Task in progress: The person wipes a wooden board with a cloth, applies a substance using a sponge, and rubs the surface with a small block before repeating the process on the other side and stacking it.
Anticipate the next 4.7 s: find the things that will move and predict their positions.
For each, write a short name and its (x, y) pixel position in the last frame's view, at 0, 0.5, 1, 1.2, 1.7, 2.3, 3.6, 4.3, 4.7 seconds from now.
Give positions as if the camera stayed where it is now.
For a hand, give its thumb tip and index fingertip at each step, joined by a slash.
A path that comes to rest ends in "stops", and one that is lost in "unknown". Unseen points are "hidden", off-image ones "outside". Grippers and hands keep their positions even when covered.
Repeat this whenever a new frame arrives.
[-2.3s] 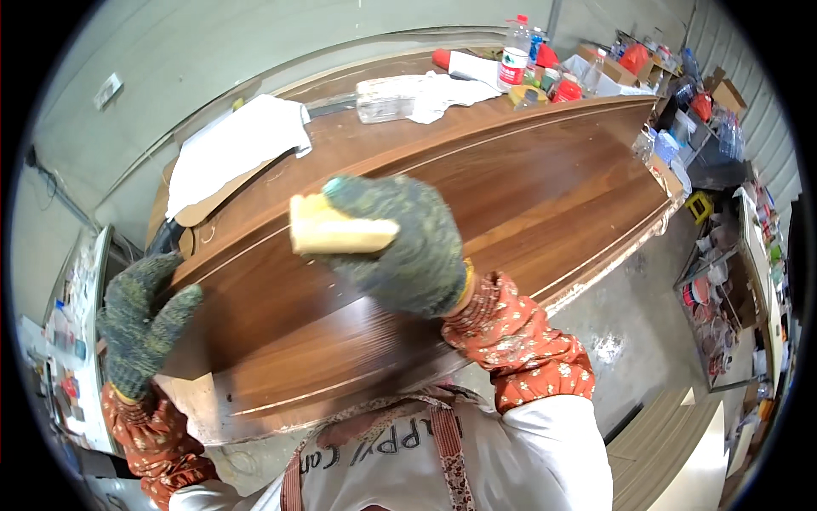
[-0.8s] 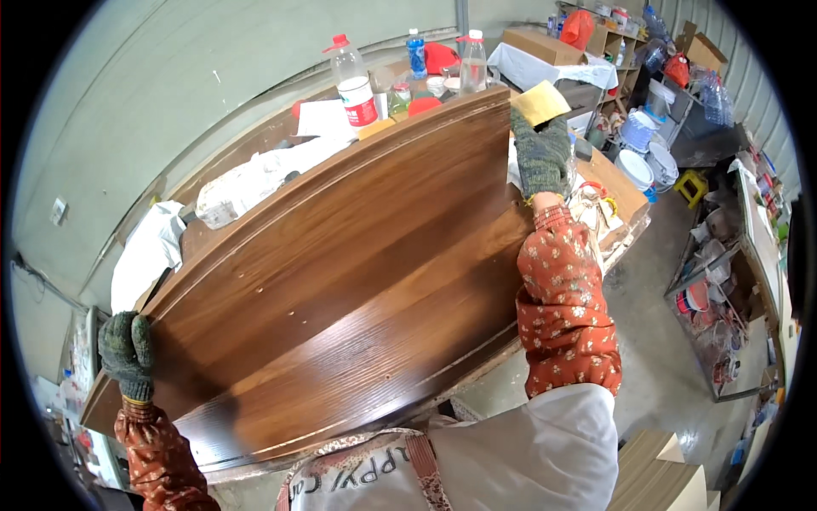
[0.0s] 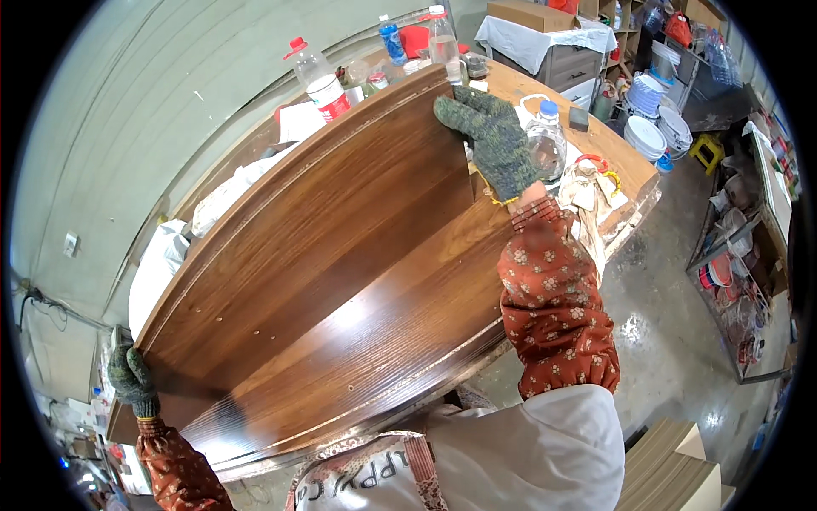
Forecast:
long brown wooden board: (291, 233) (293, 234) (292, 232) (291, 237) (292, 235) (296, 231) (283, 230) (278, 231) (285, 252)
small pale yellow sponge block: (492, 87) (477, 94) stops
right hand: (436, 115)/(442, 87) (464, 114)/(446, 89) (430, 134)/(446, 115) (436, 143)/(440, 110) (448, 111)/(437, 104) (473, 124)/(456, 97) (454, 131)/(434, 112) (459, 123)/(450, 107) (563, 163)/(560, 161)

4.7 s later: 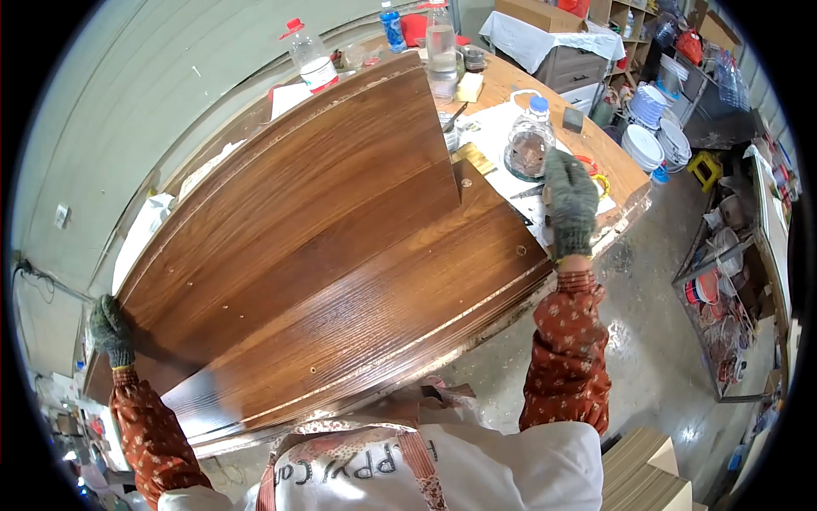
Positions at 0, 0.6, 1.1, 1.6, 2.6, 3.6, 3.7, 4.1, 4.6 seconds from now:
long brown wooden board: (271, 230) (298, 251) (332, 285) (332, 297) (341, 305) (334, 310) (334, 313) (337, 312) (339, 310)
thin metal scraper blade: (527, 193) (527, 193) (527, 193) (527, 193) hidden (449, 185) stops
left hand: (108, 308)/(107, 299) (148, 261)/(150, 276) (189, 253)/(187, 249) (304, 231)/(318, 207) (349, 209)/(354, 188) (368, 199)/(361, 191) (365, 197)/(354, 197) (366, 189)/(350, 203) (369, 189)/(351, 204)
right hand: (550, 159)/(549, 157) (432, 254)/(472, 187) (454, 287)/(477, 239) (566, 201)/(568, 178) (512, 221)/(513, 215) (489, 207)/(469, 181) (487, 210)/(461, 182) (484, 207)/(456, 180) (483, 204)/(466, 179)

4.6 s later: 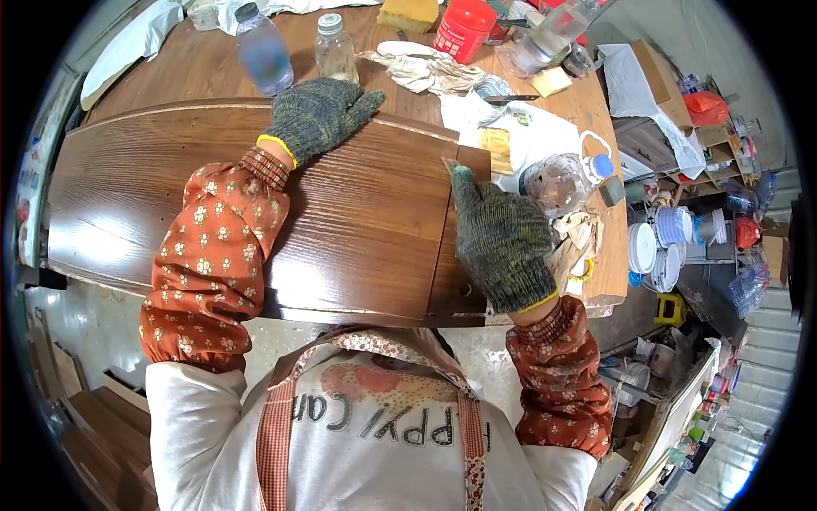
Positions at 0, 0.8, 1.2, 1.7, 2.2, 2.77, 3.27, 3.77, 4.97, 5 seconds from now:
long brown wooden board: (268, 207) (265, 205) (198, 216) (211, 193) (167, 173) (126, 192) (137, 278) (136, 394) (115, 432) (113, 431)
left hand: (376, 105)/(350, 104) (379, 106)/(354, 103) (377, 110)/(379, 104) (388, 101)/(364, 116) (211, 101)/(205, 104) (133, 203)/(122, 184) (203, 342)/(203, 322) (164, 448)/(163, 429) outside/(145, 505) outside/(137, 505)
right hand: (474, 209)/(478, 174) (507, 207)/(504, 179) (468, 160)/(484, 121) (436, 104)/(438, 90) (451, 118)/(459, 109) (342, 147)/(341, 104) (264, 305)/(245, 238) (231, 461)/(199, 417) (130, 385)/(121, 354) (130, 385)/(121, 354)

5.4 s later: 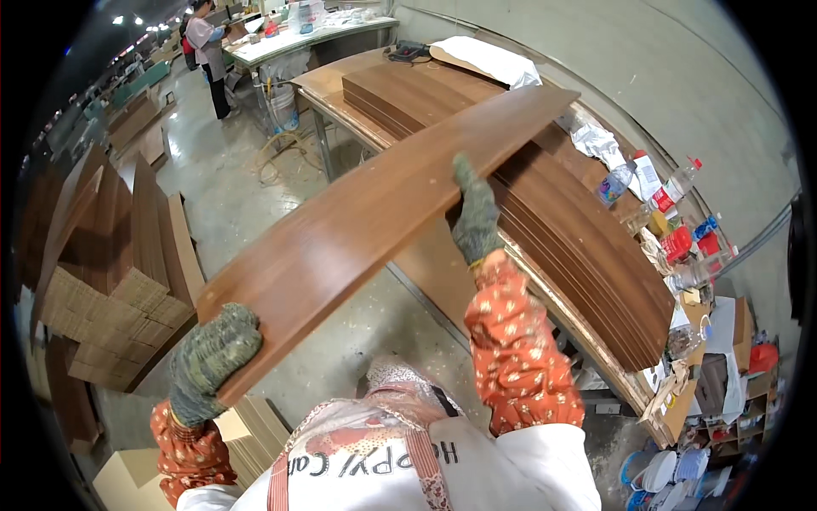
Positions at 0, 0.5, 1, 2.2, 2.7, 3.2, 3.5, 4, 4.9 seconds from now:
long brown wooden board: (383, 204) (380, 199) (400, 204) hidden hidden hidden hidden hidden (412, 227)
left hand: (244, 371)/(253, 338) (233, 345)/(216, 329) (215, 350)/(216, 326) unknown
right hand: (470, 158)/(459, 150) (415, 213)/(404, 228) (444, 184)/(435, 156) (534, 163)/(541, 155) (531, 168)/(536, 163) (549, 162)/(552, 157) (532, 161)/(537, 155) (512, 151)/(511, 149) (525, 127)/(526, 119)

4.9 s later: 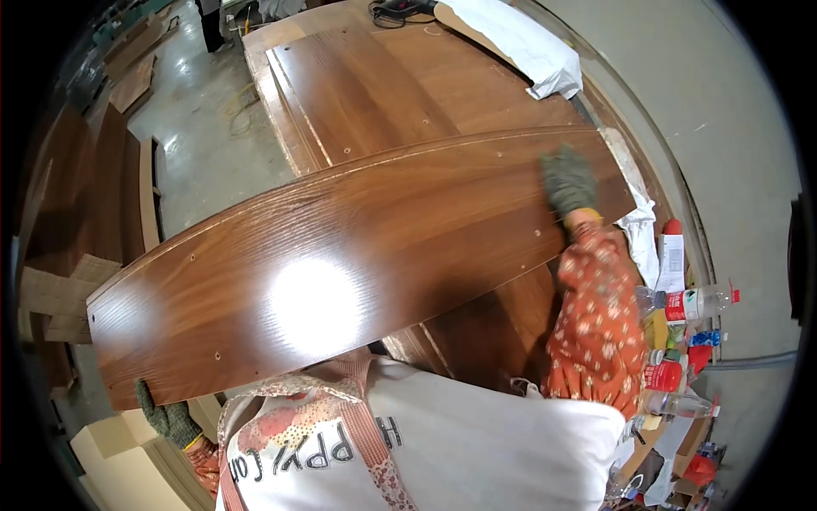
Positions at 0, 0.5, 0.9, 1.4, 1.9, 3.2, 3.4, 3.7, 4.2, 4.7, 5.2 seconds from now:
long brown wooden board: (351, 253) (236, 289) (154, 361) (115, 388) (50, 384) hidden hidden hidden hidden hidden hidden
left hand: (139, 387)/(140, 370) (149, 386)/(147, 367) (147, 384)/(144, 362) (147, 391)/(150, 370) (104, 398)/(102, 384) unknown
right hand: (534, 167)/(541, 151) (477, 154)/(478, 147) (478, 121)/(480, 125) (325, 119)/(350, 110) (113, 151)/(143, 124) unknown

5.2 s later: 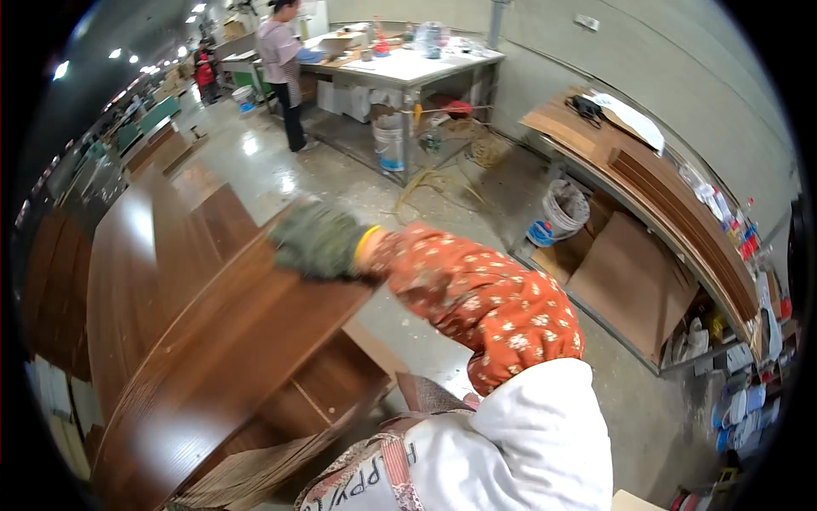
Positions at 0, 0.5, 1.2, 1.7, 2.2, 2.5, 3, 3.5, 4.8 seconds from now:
long brown wooden board: (223, 358) (375, 265) hidden hidden hidden hidden hidden hidden hidden
stained off-white cloth: hidden hidden hidden (738, 253) (738, 253) (738, 253) (725, 253) (750, 247) (715, 256)
left hand: (195, 496)/(166, 500) (469, 297)/(471, 267) (617, 231)/(627, 227) (669, 234)/(676, 230) (706, 227)/(711, 225) (719, 239)/(725, 236) (712, 254)/(714, 247) (738, 244)/(734, 238) (723, 253)/(725, 243)
right hand: (285, 262)/(290, 247) (574, 355)/(571, 352) (621, 340)/(619, 343) (674, 339)/(672, 342) (717, 324)/(715, 323) (751, 309)/(752, 308) (729, 254)/(730, 250) (756, 246)/(755, 238) (728, 256)/(725, 252)

